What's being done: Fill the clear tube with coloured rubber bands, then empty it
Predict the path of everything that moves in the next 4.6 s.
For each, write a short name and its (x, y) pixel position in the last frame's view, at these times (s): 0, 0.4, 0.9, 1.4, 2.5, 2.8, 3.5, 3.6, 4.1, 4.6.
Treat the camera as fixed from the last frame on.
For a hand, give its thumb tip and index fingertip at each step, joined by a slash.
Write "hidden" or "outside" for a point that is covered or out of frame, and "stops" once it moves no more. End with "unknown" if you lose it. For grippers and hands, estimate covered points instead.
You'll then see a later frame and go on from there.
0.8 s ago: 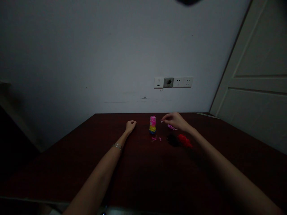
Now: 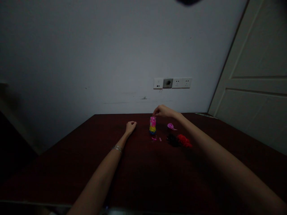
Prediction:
small bunch of pink rubber bands: (155, 139) (155, 139) (155, 139) (155, 139) (156, 134) (159, 138) (160, 138) (160, 138) (159, 118) (152, 117)
left hand: (136, 123)/(137, 124) (136, 123)/(137, 124) (136, 123)/(137, 124) (136, 123)/(137, 124) (136, 123)/(137, 124) (136, 123)/(137, 124) (135, 124)/(137, 124) (136, 124)/(137, 125) (147, 127)/(148, 119) (157, 127)/(155, 124)
right hand: (156, 116)/(153, 116) (164, 115)/(160, 116) (162, 139)/(158, 139) (156, 139)/(156, 138) (158, 135)/(154, 134) (161, 138)/(157, 137) (163, 140)/(159, 139) (162, 139)/(158, 138) (160, 119)/(158, 118) (155, 117)/(150, 117)

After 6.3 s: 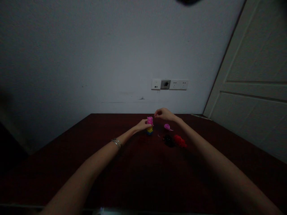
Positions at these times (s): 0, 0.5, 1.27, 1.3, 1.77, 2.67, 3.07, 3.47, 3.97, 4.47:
single pink rubber band: (158, 136) (158, 135) (151, 115) (151, 115) hidden hidden hidden hidden hidden hidden
left hand: (152, 126)/(153, 125) (152, 126)/(153, 124) (153, 126)/(153, 124) (153, 126)/(153, 124) (153, 126)/(153, 124) (152, 127)/(154, 125) (152, 127)/(154, 125) (151, 126)/(154, 125) (144, 131)/(149, 126) (143, 103)/(148, 101)
right hand: (156, 117)/(155, 118) (162, 137)/(159, 137) (153, 117)/(152, 116) (153, 117)/(151, 116) (154, 117)/(151, 117) (149, 126)/(150, 126) (149, 125)/(151, 125) (154, 121)/(152, 122) (161, 116)/(156, 116) (172, 126)/(169, 127)

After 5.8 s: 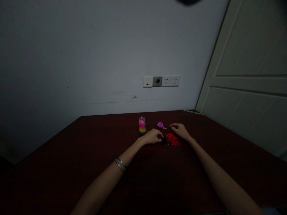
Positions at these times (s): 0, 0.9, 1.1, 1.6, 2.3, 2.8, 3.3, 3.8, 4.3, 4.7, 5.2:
pinch of black rubber bands: (164, 140) (150, 114) (145, 112) (143, 118) (143, 119) stops
pinch of black rubber bands: hidden hidden hidden hidden hidden hidden (161, 136) (160, 134) (161, 134) (160, 128) (144, 115)
left hand: (161, 140)/(164, 139) (148, 116)/(150, 115) (143, 113)/(146, 112) (142, 117)/(145, 117) (143, 118)/(145, 118) (135, 114)/(137, 116) (134, 122)/(136, 125) (132, 122)/(135, 125) (131, 121)/(134, 123) stops
right hand: (172, 128)/(169, 127) (172, 128)/(169, 127) (172, 128)/(169, 127) (173, 128)/(170, 127) (173, 127)/(170, 127) (166, 132)/(164, 131) (163, 138)/(161, 135) (162, 134)/(160, 134) (162, 133)/(161, 134) (162, 128)/(161, 129) (148, 115)/(146, 115)

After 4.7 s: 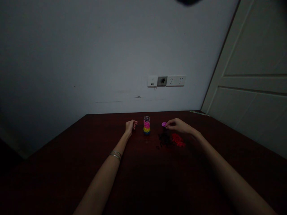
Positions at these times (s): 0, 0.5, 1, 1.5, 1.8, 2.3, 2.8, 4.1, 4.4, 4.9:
pinch of black rubber bands: (165, 128) (149, 114) (146, 117) (147, 120) (148, 120) (150, 120) hidden hidden hidden hidden
left hand: (134, 121)/(137, 123) (135, 120)/(137, 122) (147, 128)/(149, 121) (151, 127)/(152, 123) (153, 128)/(154, 124) (154, 129)/(155, 124) (153, 132)/(154, 127) (159, 148)/(159, 148) (157, 131)/(157, 131) (152, 117)/(151, 118)
right hand: (166, 128)/(165, 129) (152, 114)/(150, 115) (148, 117)/(146, 117) (149, 118)/(146, 118) (151, 119)/(147, 120) (151, 117)/(148, 117) (147, 117)/(148, 120) (174, 131)/(171, 131) (172, 133)/(169, 133) (172, 133)/(168, 132)

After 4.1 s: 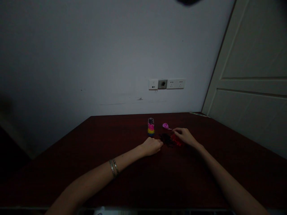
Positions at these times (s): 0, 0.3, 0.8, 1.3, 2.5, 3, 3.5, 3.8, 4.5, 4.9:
pinch of black rubber bands: hidden hidden hidden hidden (168, 139) (165, 131) (151, 116) (150, 119) (151, 122) (150, 121)
left hand: (160, 148)/(160, 148) (158, 131)/(158, 131) (153, 118)/(152, 119) (143, 111)/(145, 116) (134, 122)/(136, 127) stops
right hand: (174, 132)/(171, 132) (173, 133)/(170, 133) (172, 133)/(169, 133) (171, 135)/(169, 133) (170, 141)/(168, 140) (166, 131)/(164, 130) (153, 117)/(151, 117) (151, 119)/(149, 119) (151, 120)/(151, 121) (150, 116)/(152, 119)

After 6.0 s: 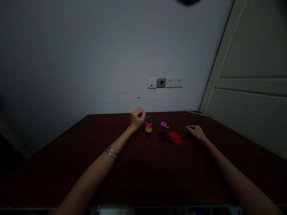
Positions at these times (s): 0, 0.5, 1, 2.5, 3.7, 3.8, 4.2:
pinch of black rubber bands: hidden hidden (166, 137) (164, 136) (157, 113) (152, 113) (150, 115)
left hand: (144, 112)/(143, 118) (172, 144)/(169, 136) (166, 139)/(166, 137) (162, 138)/(163, 139) (154, 114)/(156, 114) (150, 113)/(152, 113) (148, 116)/(150, 116)
right hand: (187, 127)/(185, 129) (187, 129)/(186, 131) (187, 129)/(186, 131) (170, 134)/(168, 137) (175, 130)/(172, 133) stops

